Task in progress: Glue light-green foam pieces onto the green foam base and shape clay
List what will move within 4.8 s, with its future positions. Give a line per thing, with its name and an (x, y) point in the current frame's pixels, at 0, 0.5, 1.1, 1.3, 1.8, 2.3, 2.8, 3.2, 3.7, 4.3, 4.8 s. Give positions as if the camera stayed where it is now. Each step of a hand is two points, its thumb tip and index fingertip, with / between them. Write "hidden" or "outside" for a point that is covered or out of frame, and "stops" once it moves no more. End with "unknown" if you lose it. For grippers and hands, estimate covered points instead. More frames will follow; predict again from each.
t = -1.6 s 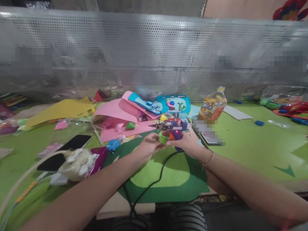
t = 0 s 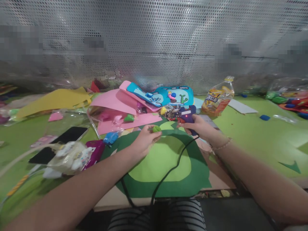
left hand: (161, 132)/(155, 126) (152, 126)/(152, 124) stops
right hand: (178, 125)/(181, 125) (174, 128)/(176, 128) (175, 129)/(178, 130) (176, 129)/(178, 130) (178, 130)/(179, 128) stops

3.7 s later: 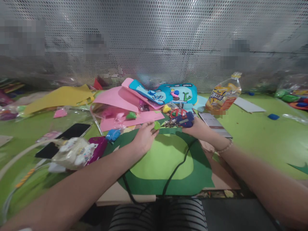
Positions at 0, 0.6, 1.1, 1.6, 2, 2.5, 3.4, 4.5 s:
dark blue hot glue gun: (184, 119) (185, 120) (185, 119) (186, 119) (186, 118) (187, 118) (187, 117) (204, 104)
small round light-green piece: (157, 125) (157, 125) (158, 126) (158, 126) (158, 126) (159, 127) (158, 126) (165, 137)
left hand: (155, 126)/(153, 123) (155, 125)/(154, 123) (156, 125)/(154, 123) (157, 125)/(154, 123) (157, 125)/(155, 123) (158, 126)/(156, 123) (156, 126)/(157, 123) (170, 140)/(169, 134)
right hand: (182, 130)/(182, 126) (182, 131)/(183, 128) (182, 130)/(184, 129) (182, 130)/(186, 129) (182, 130)/(186, 127) (183, 129)/(185, 127) (183, 128)/(186, 128) (201, 114)/(202, 117)

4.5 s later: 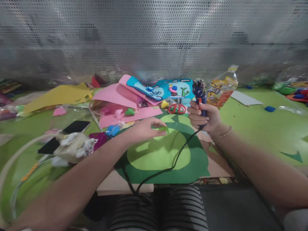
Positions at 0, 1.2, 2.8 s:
dark blue hot glue gun: (200, 96) (196, 103) (192, 100)
small round light-green piece: (163, 130) (161, 139) hidden
left hand: (168, 133)/(167, 128) (165, 147)/(166, 140) (188, 127)/(185, 126)
right hand: (197, 106)/(198, 110) (194, 112)/(194, 114) (178, 118)/(176, 109)

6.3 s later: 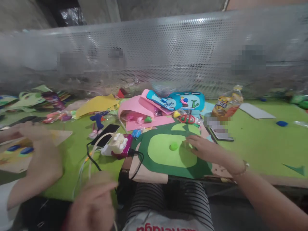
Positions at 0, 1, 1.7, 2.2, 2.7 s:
left hand: (105, 168)/(118, 168) (175, 160)/(171, 146) stops
right hand: (189, 149)/(183, 144) (182, 155)/(176, 144) (182, 156)/(174, 144) (191, 134)/(187, 128) (184, 115)/(190, 117)

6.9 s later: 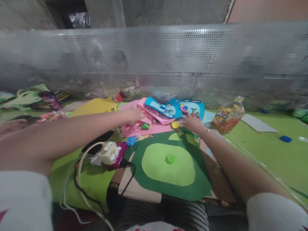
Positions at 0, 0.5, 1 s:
curled pink foam sheet: (134, 109) (135, 106) (153, 102)
blue and pink decorated foam piece: (159, 109) (160, 107) (159, 101)
left hand: (137, 121)/(147, 116) (143, 110)/(149, 106) (144, 100)/(145, 101)

